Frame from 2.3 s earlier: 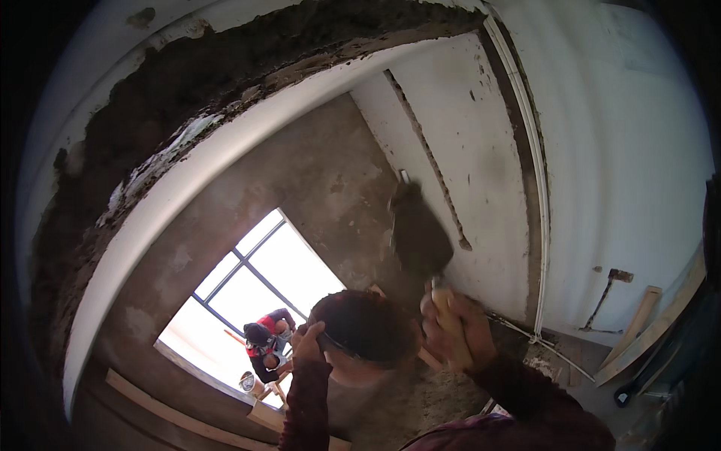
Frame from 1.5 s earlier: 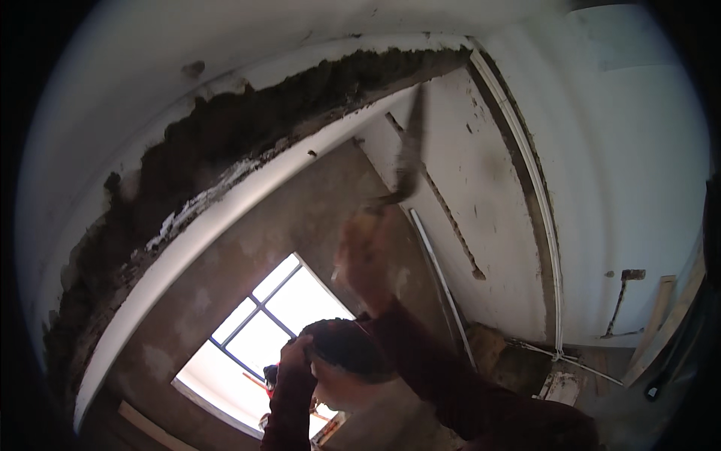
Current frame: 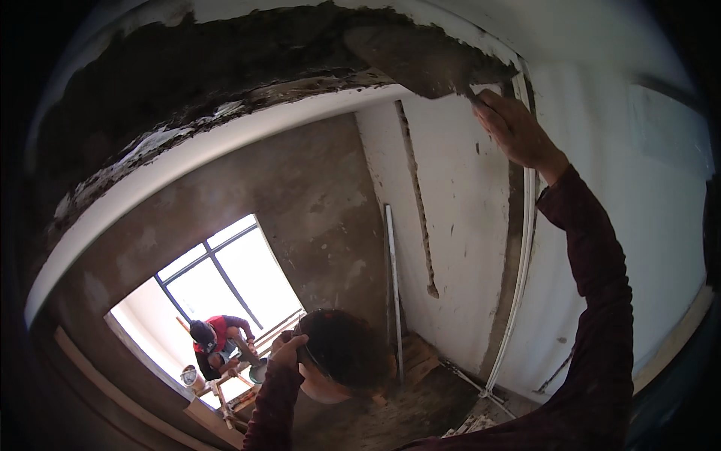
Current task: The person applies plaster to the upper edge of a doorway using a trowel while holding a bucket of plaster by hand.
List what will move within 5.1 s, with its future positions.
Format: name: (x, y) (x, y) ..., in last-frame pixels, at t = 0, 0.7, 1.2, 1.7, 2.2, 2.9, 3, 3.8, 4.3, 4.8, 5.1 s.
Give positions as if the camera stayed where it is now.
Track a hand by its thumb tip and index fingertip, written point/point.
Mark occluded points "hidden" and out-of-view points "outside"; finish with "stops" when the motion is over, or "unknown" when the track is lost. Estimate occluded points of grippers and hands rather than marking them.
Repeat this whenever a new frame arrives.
orange plaster bucket: (340, 356) (355, 410) (340, 427) (333, 431) (312, 449) outside outside outside outside outside outside
metal trowel with wooden handle: (434, 73) (393, 378) (361, 402) (345, 416) outside outside outside outside outside (117, 403) (64, 335)
left hand: (306, 337)/(305, 337) (331, 401)/(328, 396) (323, 421)/(316, 413) (310, 433)/(304, 419) (296, 445)/(291, 434) outside outside outside outside outside outside
right hand: (482, 109)/(488, 117) (429, 372)/(423, 367) (399, 408)/(391, 401) (383, 427)/(373, 418) (361, 450)/(338, 446) (349, 430)/(333, 430) (338, 436)/(326, 431) outside (232, 438)/(221, 438) (114, 368)/(117, 368) (86, 335)/(83, 326)

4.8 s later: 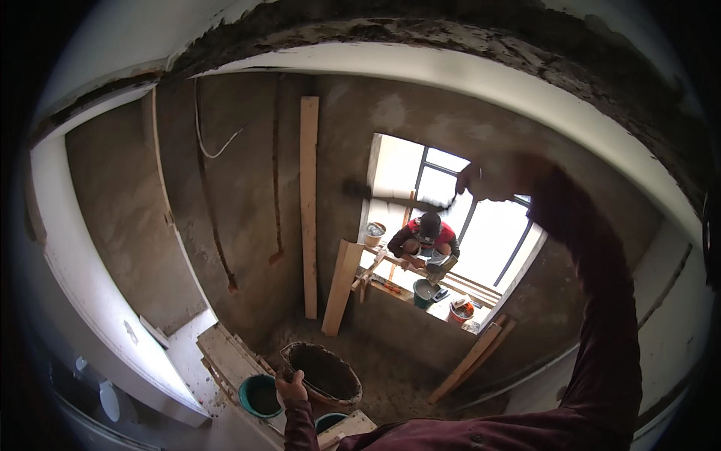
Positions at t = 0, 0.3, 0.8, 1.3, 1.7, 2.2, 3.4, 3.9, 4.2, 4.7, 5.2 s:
orange plaster bucket: (321, 377) (318, 330) (328, 281) (313, 367) (338, 386) (366, 394) (366, 412) (365, 415) (368, 414) (371, 412) (337, 394)
metal trowel with wooden handle: (417, 204) (470, 119) (440, 70) (466, 86) (470, 68) (407, 359) (363, 422) (355, 417) (385, 396) (380, 424) (391, 383)
left hand: (300, 371)/(289, 367) (301, 309)/(291, 307) (301, 254)/(291, 250) (298, 352)/(283, 345) (318, 374)/(305, 368) (347, 392)/(332, 381) (345, 421)/(338, 410) (342, 425)/(331, 417) (350, 428)/(338, 419) (356, 426)/(342, 415) (306, 397)/(298, 391)
right hand: (472, 192)/(462, 191) (517, 156)/(510, 146) (467, 112)/(470, 100) (479, 133)/(485, 110) (471, 117)/(480, 103) (446, 370)/(437, 357) (397, 426)/(395, 419) (390, 422)/(378, 413) (417, 402)/(417, 398) (417, 418)/(413, 414) (432, 382)/(421, 376)

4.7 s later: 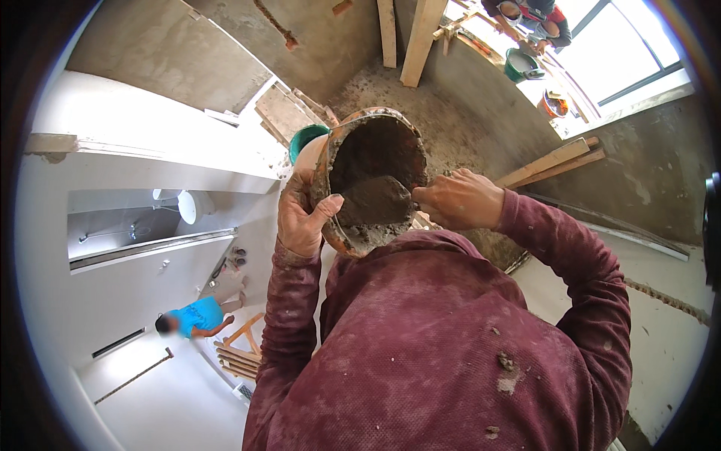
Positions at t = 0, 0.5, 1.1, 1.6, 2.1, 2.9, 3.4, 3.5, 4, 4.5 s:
orange plaster bucket: (367, 182) (342, 147) (321, 75) outside outside outside outside outside outside outside
metal trowel with wooden handle: (389, 200) (415, 145) outside hidden hidden hidden hidden hidden hidden hidden
left hand: (339, 197)/(327, 178) (302, 149)/(296, 142) (283, 72)/(272, 73) outside outside unknown
right hand: (437, 209)/(436, 201) (471, 166)/(461, 150) outside unknown

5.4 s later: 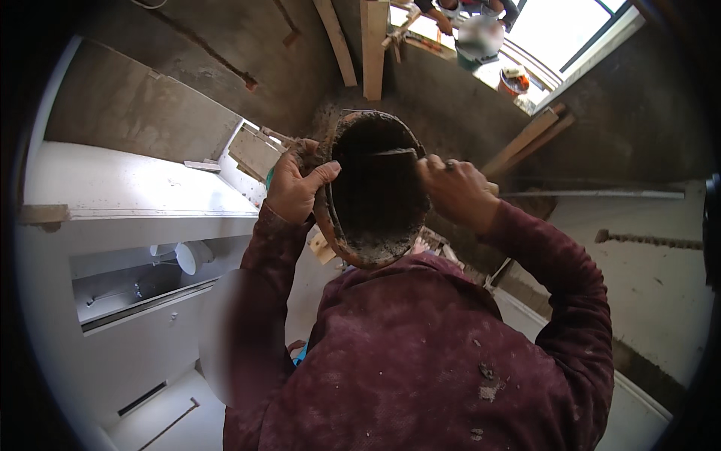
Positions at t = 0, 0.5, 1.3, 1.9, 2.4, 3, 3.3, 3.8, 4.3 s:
orange plaster bucket: (372, 188) (378, 183) (372, 176) (317, 120) (289, 66) outside outside outside outside
metal trowel with wooden handle: (397, 153) (415, 164) (395, 213) (388, 23) hidden hidden hidden hidden hidden
left hand: (335, 164)/(326, 151) (343, 175)/(338, 154) (326, 176)/(320, 154) (277, 128)/(270, 124) (243, 44)/(248, 44) outside unknown
right hand: (435, 186)/(435, 171) (449, 192)/(453, 181) (450, 225)/(439, 210) (498, 52)/(476, 25) unknown

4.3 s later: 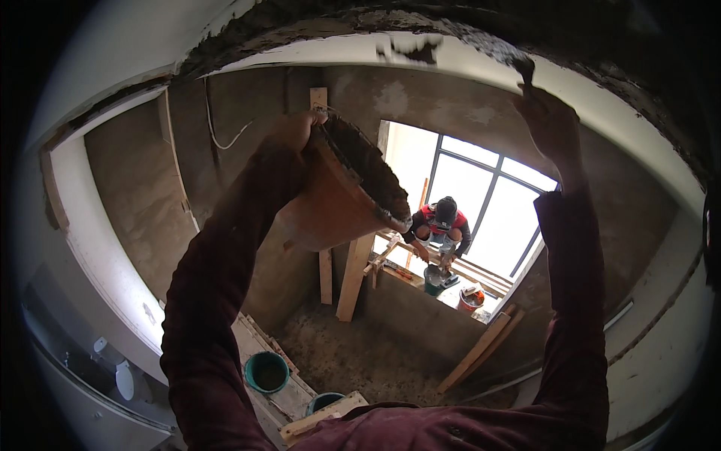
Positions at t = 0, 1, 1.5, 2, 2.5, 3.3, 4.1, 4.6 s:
orange plaster bucket: (340, 187) (353, 216) (355, 245) (377, 277) (372, 329) (307, 393) (318, 376) (323, 379)
metal trowel with wooden handle: (504, 53) (486, 62) (515, 51) (503, 36) (424, 336) (445, 66) (448, 68) (454, 48)
left hand: (320, 117)/(320, 119) (334, 163)/(336, 164) (336, 206)/(338, 203) (364, 250)/(364, 245) (369, 316)/(368, 303) (285, 394)/(272, 387) (293, 382)/(285, 376) (299, 382)/(291, 382)
right hand: (517, 102)/(523, 96) (500, 100)/(513, 103) (529, 96)/(543, 98) (515, 89)/(532, 91) (453, 358)/(460, 350) (461, 107)/(468, 103) (473, 109)/(479, 104) (474, 85)/(483, 83)

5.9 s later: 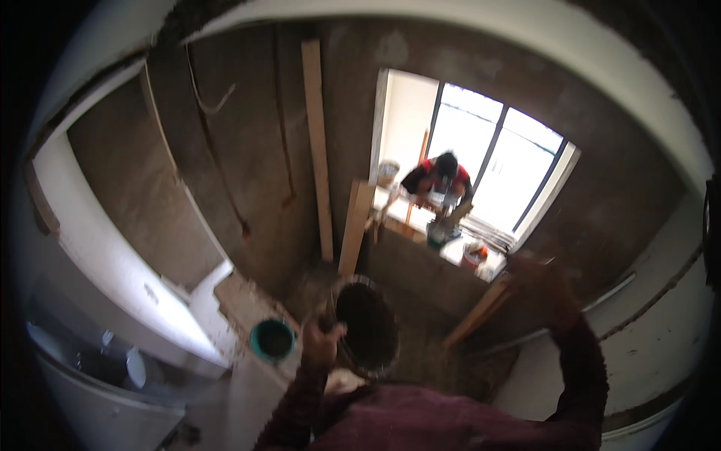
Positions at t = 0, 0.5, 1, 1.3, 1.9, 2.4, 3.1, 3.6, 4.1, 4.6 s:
orange plaster bucket: (360, 327) (391, 351) (398, 350) (410, 345) (369, 330) (343, 328) (352, 264) (338, 298) (328, 287) (351, 296)
metal trowel with wooden handle: hidden (404, 331) (420, 336) (398, 344) (404, 341) (436, 226) (496, 12) outside outside outside
left hand: (346, 326)/(335, 308) (360, 348)/(352, 333) (376, 353)/(369, 334) (392, 351)/(384, 332) (329, 338)/(318, 321) (323, 333)/(313, 325) (330, 267)/(322, 253) (322, 297)/(313, 283) (312, 290)/(302, 281) (338, 295)/(330, 280)
right hand: (516, 294)/(519, 266) (436, 359)/(430, 342) (437, 356)/(437, 345) (420, 363)/(423, 353) (457, 353)/(448, 340) (505, 228)/(482, 214) (517, 74)/(523, 64) (461, 19)/(472, 20) (470, 28)/(483, 25) (456, 22)/(472, 18)

